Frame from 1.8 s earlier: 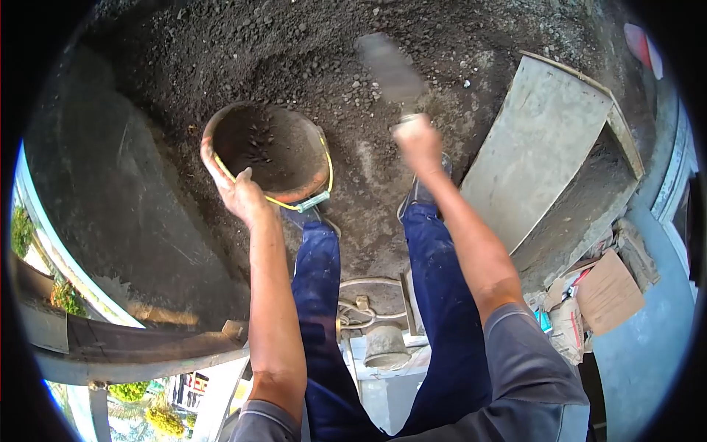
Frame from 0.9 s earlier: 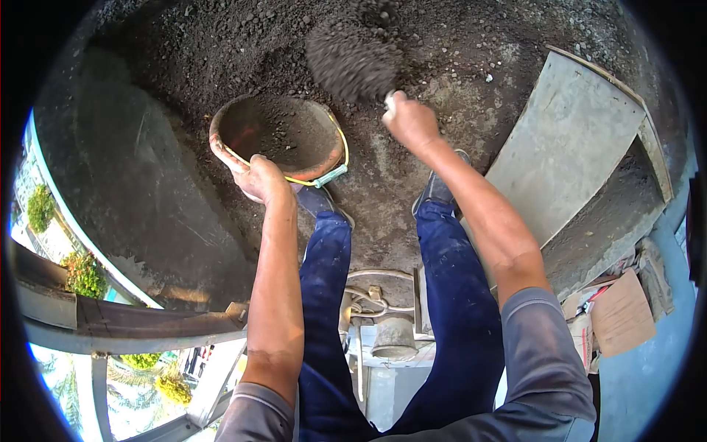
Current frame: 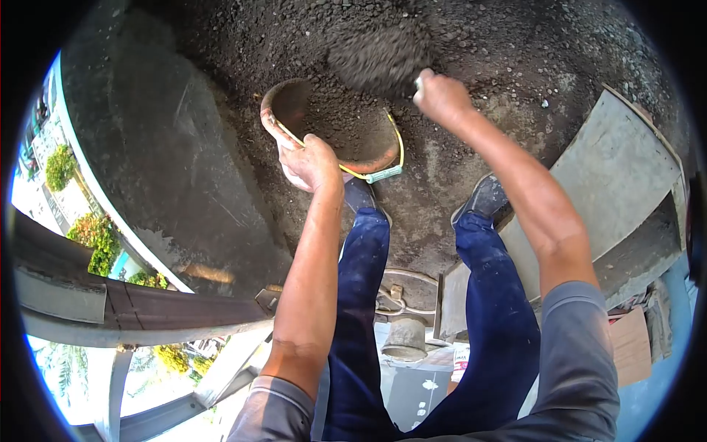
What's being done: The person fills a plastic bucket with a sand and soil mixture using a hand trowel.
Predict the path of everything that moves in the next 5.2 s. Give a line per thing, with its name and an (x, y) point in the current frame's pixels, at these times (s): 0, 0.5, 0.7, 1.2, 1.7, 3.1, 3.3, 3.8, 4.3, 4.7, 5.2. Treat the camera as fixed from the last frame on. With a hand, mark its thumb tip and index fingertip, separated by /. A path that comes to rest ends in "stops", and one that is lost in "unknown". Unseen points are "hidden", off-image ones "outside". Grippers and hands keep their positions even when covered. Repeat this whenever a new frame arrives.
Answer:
metal hand trowel with pale handle: (404, 71) outside (384, 27) (466, 81) (461, 61) (365, 118) (518, 79) (398, 87) (544, 86) (407, 34) (360, 122)
left hand: (308, 140)/(290, 134) (306, 140)/(288, 138) (309, 141)/(281, 142) (308, 144)/(292, 149) (312, 143)/(287, 148) (315, 146)/(288, 147) (316, 146)/(287, 145) stops
right hand: (424, 92)/(429, 87) (415, 22)/(420, 13) (400, 61)/(401, 54) (474, 126)/(481, 122) (446, 78)/(455, 78) (408, 138)/(409, 131) (507, 117)/(511, 116) (409, 111)/(414, 103) (524, 104)/(527, 111) (418, 49)/(425, 47) (398, 137)/(398, 134)

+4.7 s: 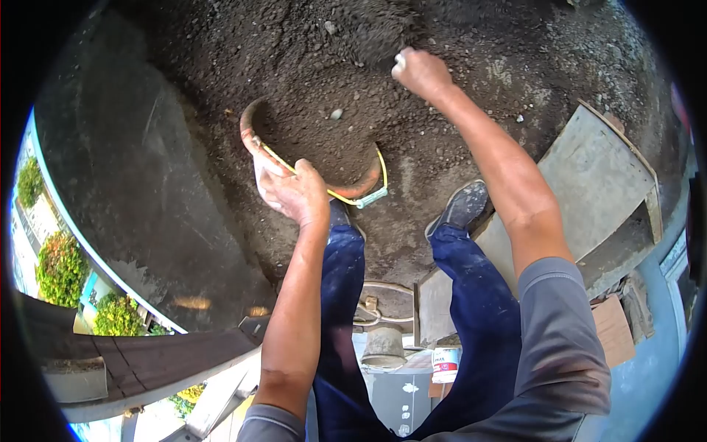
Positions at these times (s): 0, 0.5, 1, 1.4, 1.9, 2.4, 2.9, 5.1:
orange plastic bucket with yellow handle: (309, 152) (308, 154) (305, 157) (292, 175) (285, 213) (284, 216) (284, 217) outside
metal hand trowel with pale handle: (391, 51) (342, 143) (388, 99) (311, 160) (413, 132) (366, 135) (356, 113) (388, 112)
left hand: (300, 166)/(266, 165) (295, 169)/(262, 163) (297, 166)/(264, 163) (274, 207)/(262, 197) (277, 240)/(278, 234) (301, 272)/(306, 267) (290, 281)/(295, 274) (296, 301)/(309, 301)
right hand: (401, 67)/(408, 65) (381, 159)/(381, 156) (387, 120)/(395, 114) (350, 195)/(354, 186) (400, 150)/(409, 150) (364, 161)/(376, 158) (364, 158)/(376, 155) outside

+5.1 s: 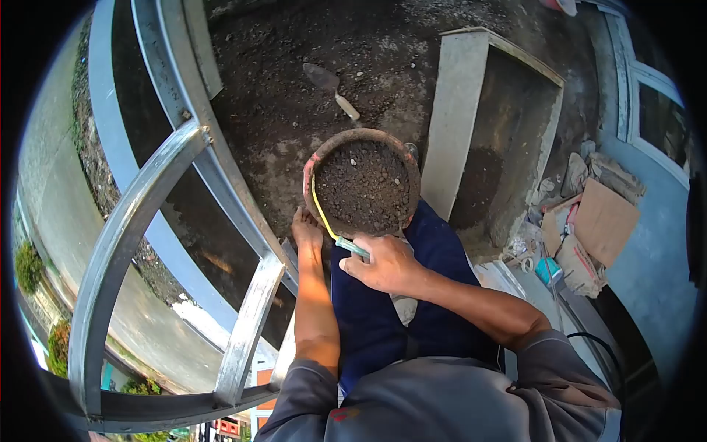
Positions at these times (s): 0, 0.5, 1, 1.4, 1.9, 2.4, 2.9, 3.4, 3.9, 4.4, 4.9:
orange plastic bucket with yellow handle: (361, 186) (488, 198) (511, 173) (503, 169) (522, 161) (538, 167) (383, 148) (325, 158) (300, 209) (299, 206) (300, 196)
metal hand trowel with pale handle: (330, 88) (330, 88) (330, 88) (330, 88) (330, 88) (330, 88) (330, 88) (330, 88) (331, 86) (329, 121) (314, 80)
left hand: (303, 205)/(314, 203) (422, 164)/(430, 159) (483, 156)/(465, 161) (455, 138)/(455, 151) (526, 148)/(505, 152) (486, 132)/(480, 141) (306, 203)/(319, 197) (310, 196)/(321, 195) (304, 237)/(303, 237) (307, 228)/(307, 227) (305, 218)/(307, 220)
right hand: (347, 262)/(363, 258) (532, 249)/(522, 253) (538, 188)/(533, 200) (541, 162)/(539, 169) (540, 142)/(537, 146) (577, 182)/(566, 190) (375, 195)/(375, 194) (329, 203)/(331, 201) (338, 108)/(344, 99) (345, 125)/(347, 121) (320, 79)/(327, 80)

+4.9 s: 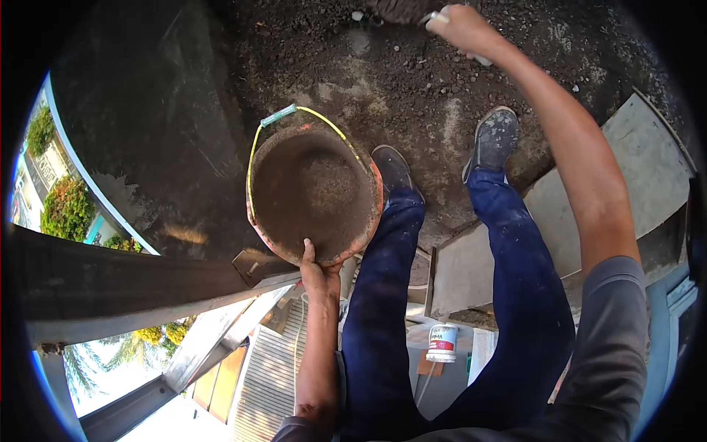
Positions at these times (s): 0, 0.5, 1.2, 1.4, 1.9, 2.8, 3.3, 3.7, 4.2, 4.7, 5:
orange plastic bucket with yellow handle: (315, 196) (320, 191) (321, 186) (325, 188) (310, 198) (308, 185) (339, 177) (335, 180) (325, 178) (336, 175) (336, 169)
metal hand trowel with pale handle: (420, 15) (420, 113) (458, 116) (479, 20) (417, 153) (375, 7) (481, 64) (530, 31) (473, 79) (563, 109) outside
left hand: (307, 240)/(312, 232) (311, 237)/(316, 230) (311, 234)/(317, 227) (313, 234)/(317, 229) (304, 245)/(309, 234) (295, 240)/(308, 228) (310, 234)/(325, 225) (309, 236)/(318, 222) (305, 235)/(316, 220) (307, 232)/(316, 218) (308, 226)/(318, 214)
right hand: (432, 23)/(445, 30) (444, 124)/(452, 120) (486, 121)/(492, 115) (506, 25)/(513, 23) (440, 151)/(445, 145) (385, 7)/(400, 11) (515, 65)/(518, 54) (518, 52)/(528, 59) (447, 73)/(451, 77) (542, 89)/(538, 91) outside/(447, 7)

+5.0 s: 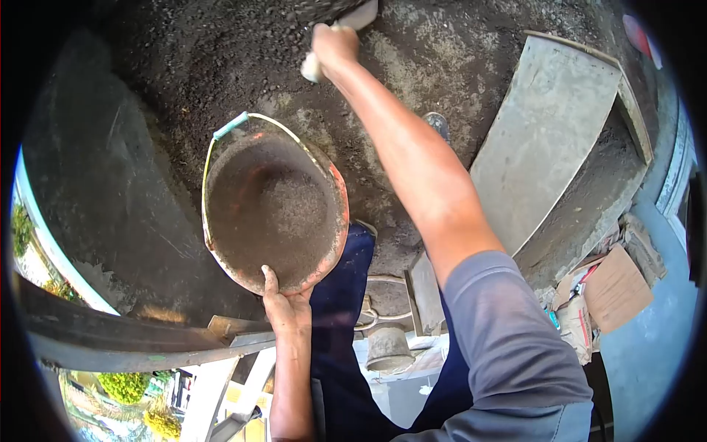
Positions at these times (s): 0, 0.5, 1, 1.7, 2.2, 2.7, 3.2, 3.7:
orange plastic bucket with yellow handle: (276, 212) (268, 221) (220, 230) (227, 130) (225, 98) (220, 109) (216, 121) (218, 115)
metal hand trowel with pale handle: (342, 31) (387, 43) (253, 142) (313, 1) (396, 6) (284, 65) outside (280, 27)
left hand: (264, 267)/(273, 258) (258, 274)/(267, 264) (222, 280)/(232, 269) (205, 166)/(184, 170) (217, 83)/(181, 59) (198, 73)/(183, 64) (180, 124)/(163, 104) (171, 97)/(164, 89)
right hand: (328, 35)/(330, 42) (398, 70)/(404, 68) (266, 144)/(271, 137) (340, 27)/(344, 17) (392, 19)/(400, 21) (299, 73)/(306, 66) (395, 14)/(402, 17) (297, 35)/(301, 30)

